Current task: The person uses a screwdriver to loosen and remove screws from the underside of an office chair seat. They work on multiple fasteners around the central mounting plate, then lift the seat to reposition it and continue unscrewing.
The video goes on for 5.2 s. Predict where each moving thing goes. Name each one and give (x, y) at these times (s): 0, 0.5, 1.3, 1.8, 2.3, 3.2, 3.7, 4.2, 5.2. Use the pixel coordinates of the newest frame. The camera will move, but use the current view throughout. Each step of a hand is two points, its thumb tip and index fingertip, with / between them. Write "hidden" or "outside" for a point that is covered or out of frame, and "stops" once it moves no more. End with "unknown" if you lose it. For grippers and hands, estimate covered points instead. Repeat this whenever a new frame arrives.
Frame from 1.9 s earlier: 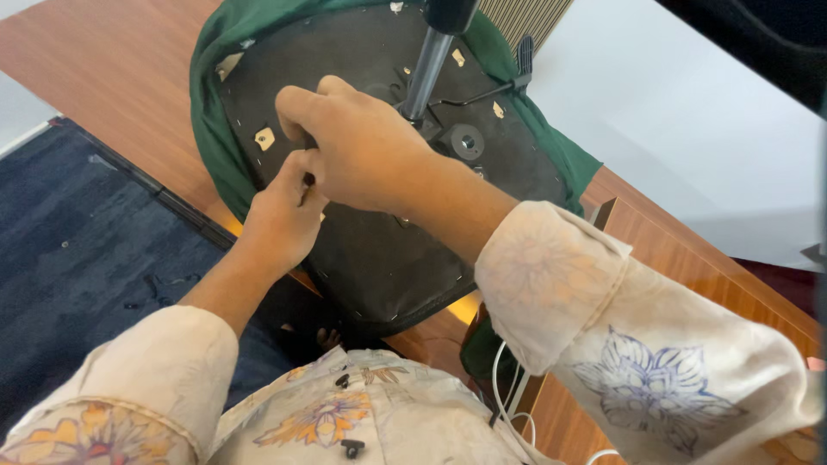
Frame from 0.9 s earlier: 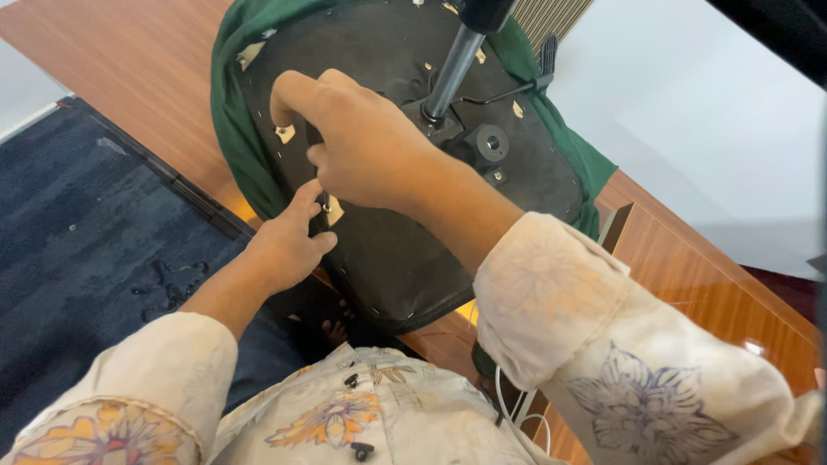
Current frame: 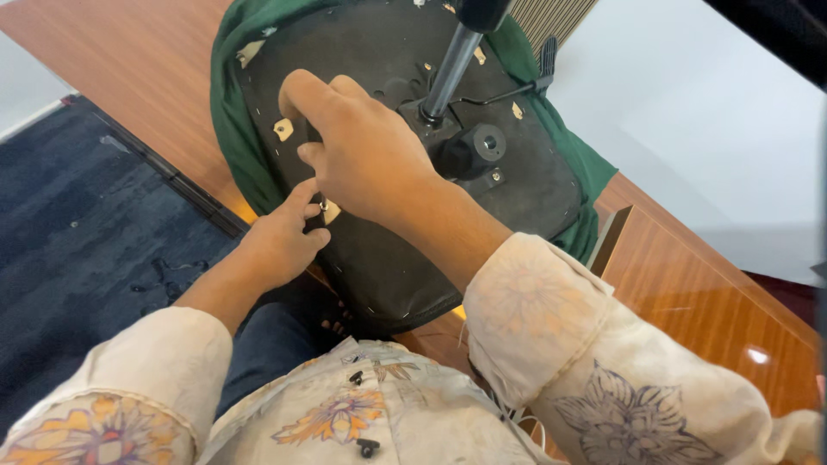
left hand: (325, 238)/(319, 178) (322, 237)/(309, 179) (323, 170)/(311, 152) (317, 154)/(320, 140) (314, 156)/(316, 143) (322, 168)/(322, 154) (345, 178)/(326, 173) (329, 178)/(321, 173) (345, 178)/(336, 166)
right hand: (307, 150)/(300, 115) (309, 153)/(277, 116) (302, 153)/(306, 105) (315, 153)/(290, 104) (303, 141)/(300, 119) (302, 140)/(301, 116) (309, 152)/(345, 126) (305, 153)/(317, 124) (319, 169)/(328, 139)

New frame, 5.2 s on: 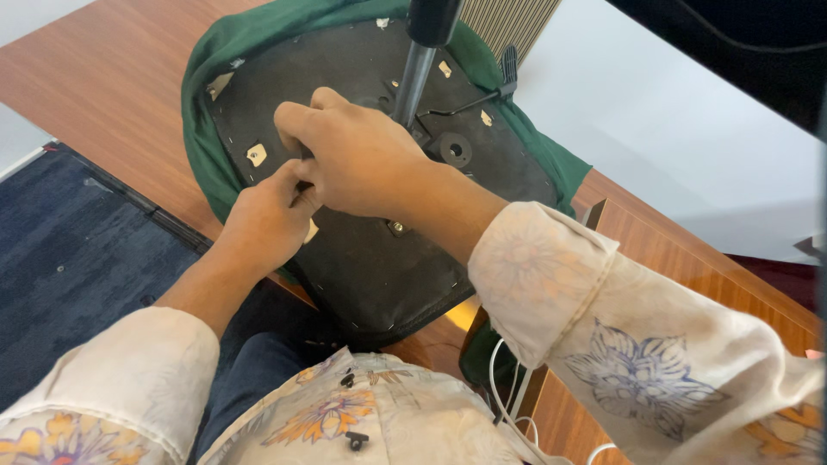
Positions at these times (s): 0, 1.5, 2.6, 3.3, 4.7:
left hand: (326, 188)/(317, 177) (318, 189)/(306, 186) (303, 195)/(308, 183) (316, 194)/(312, 184) (324, 188)/(310, 185)
right hand: (299, 180)/(305, 150) (294, 163)/(296, 121) (296, 170)/(291, 141) (285, 147)/(306, 130) (288, 156)/(306, 131)

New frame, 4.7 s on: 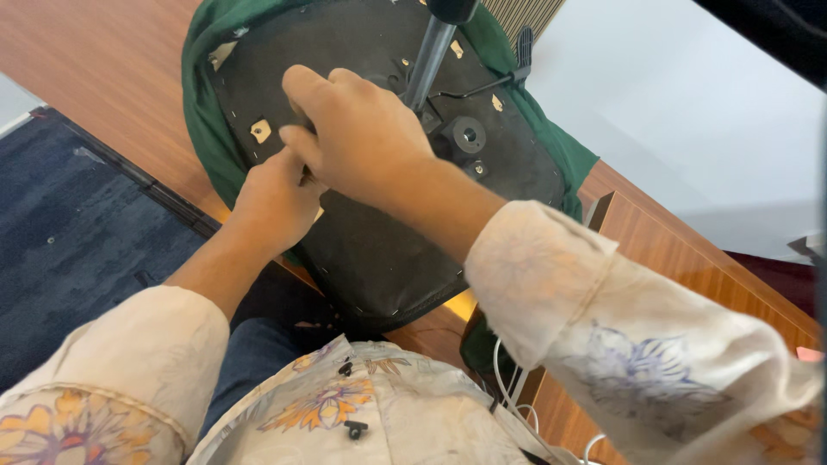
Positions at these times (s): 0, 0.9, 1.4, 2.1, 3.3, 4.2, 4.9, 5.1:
left hand: (329, 171)/(314, 168) (332, 172)/(316, 166) (322, 162)/(313, 141) (319, 160)/(314, 129) (307, 169)/(297, 131) (317, 183)/(318, 173) (326, 168)/(317, 150) (335, 179)/(325, 170)
right hand: (294, 136)/(313, 110) (316, 157)/(301, 129) (318, 159)/(305, 118) (310, 157)/(302, 113) (306, 155)/(282, 130) (284, 157)/(295, 137) (317, 164)/(315, 135) (308, 144)/(324, 118)

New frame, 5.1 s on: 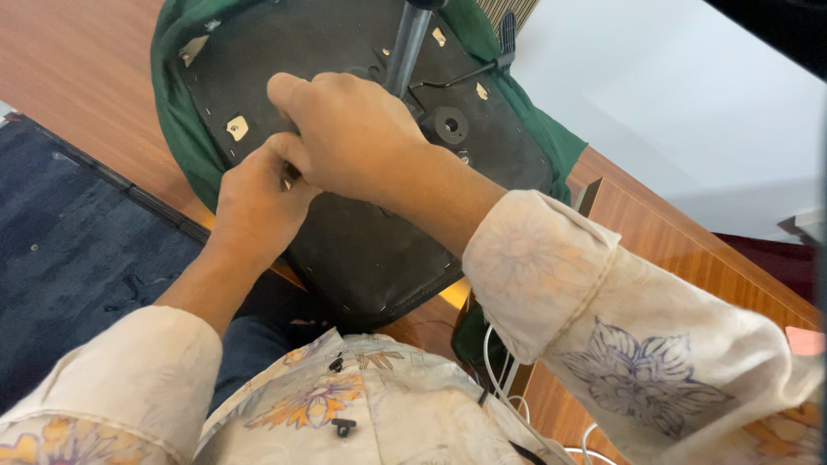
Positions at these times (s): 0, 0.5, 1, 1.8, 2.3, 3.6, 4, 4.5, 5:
black-handled screwdriver: (293, 155) (291, 155) (283, 147) (286, 154) (287, 155) (272, 154) (278, 151) (284, 138) (294, 145)
left hand: (321, 179)/(311, 171) (318, 178)/(309, 177) (290, 178)/(291, 148) (298, 168)/(306, 158) (305, 178)/(305, 165) (285, 169)/(288, 153) (302, 167)/(295, 155) (293, 158)/(286, 133) (320, 177)/(299, 154)
right hand: (290, 145)/(306, 119) (273, 142)/(288, 123) (280, 155)/(271, 135) (277, 143)/(283, 119) (280, 146)/(283, 117) (287, 171)/(264, 141) (260, 141)/(271, 115) (275, 137)/(283, 108) (280, 149)/(322, 109)

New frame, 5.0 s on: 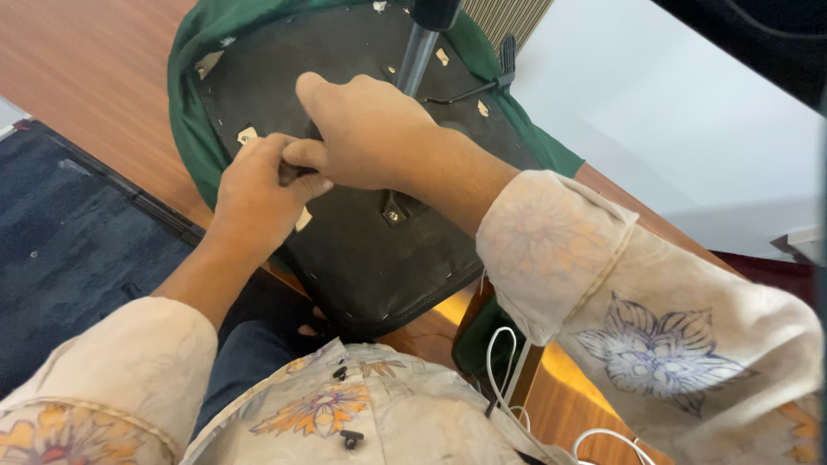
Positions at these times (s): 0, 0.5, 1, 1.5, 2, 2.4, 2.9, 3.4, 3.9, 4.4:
left hand: (327, 182)/(306, 160) (314, 178)/(303, 151) (307, 176)/(302, 156) (310, 171)/(297, 125) (318, 175)/(306, 148) (305, 181)/(313, 173) (323, 172)/(310, 154) (328, 180)/(315, 155) (320, 185)/(308, 170) (321, 181)/(303, 152)
right hand: (290, 155)/(331, 116) (286, 153)/(297, 132) (287, 163)/(291, 139) (295, 162)/(281, 131) (298, 176)/(284, 144) (283, 152)/(301, 127) (286, 152)/(309, 126) (296, 158)/(317, 130) (289, 163)/(293, 134) (294, 162)/(299, 133)

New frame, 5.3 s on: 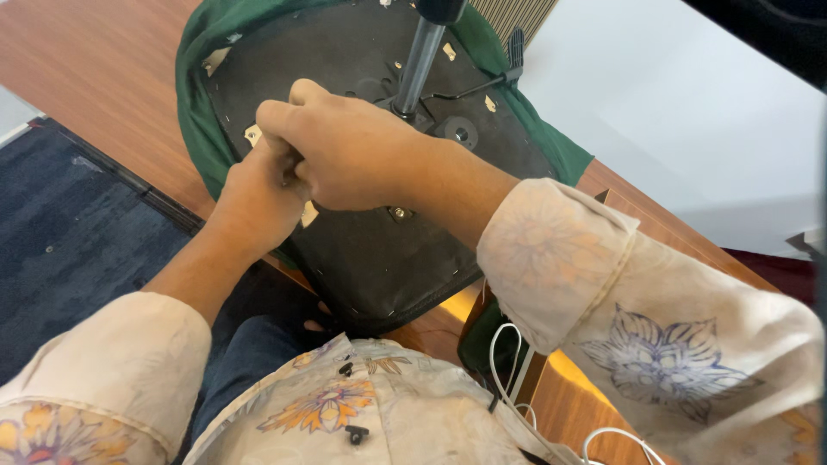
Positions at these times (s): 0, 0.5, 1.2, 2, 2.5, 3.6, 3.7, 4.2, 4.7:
left hand: (313, 175)/(309, 143) (320, 174)/(310, 153) (329, 173)/(312, 147) (312, 172)/(310, 149) (326, 177)/(313, 149) (324, 182)/(318, 152) (322, 175)/(316, 153) (331, 183)/(326, 155) (329, 189)/(314, 171)
right hand: (299, 184)/(285, 149) (312, 177)/(294, 147) (302, 168)/(304, 132) (300, 162)/(299, 129) (300, 152)/(317, 125) (307, 169)/(314, 131) (306, 163)/(318, 130) (315, 190)/(308, 144) (303, 164)/(337, 136)

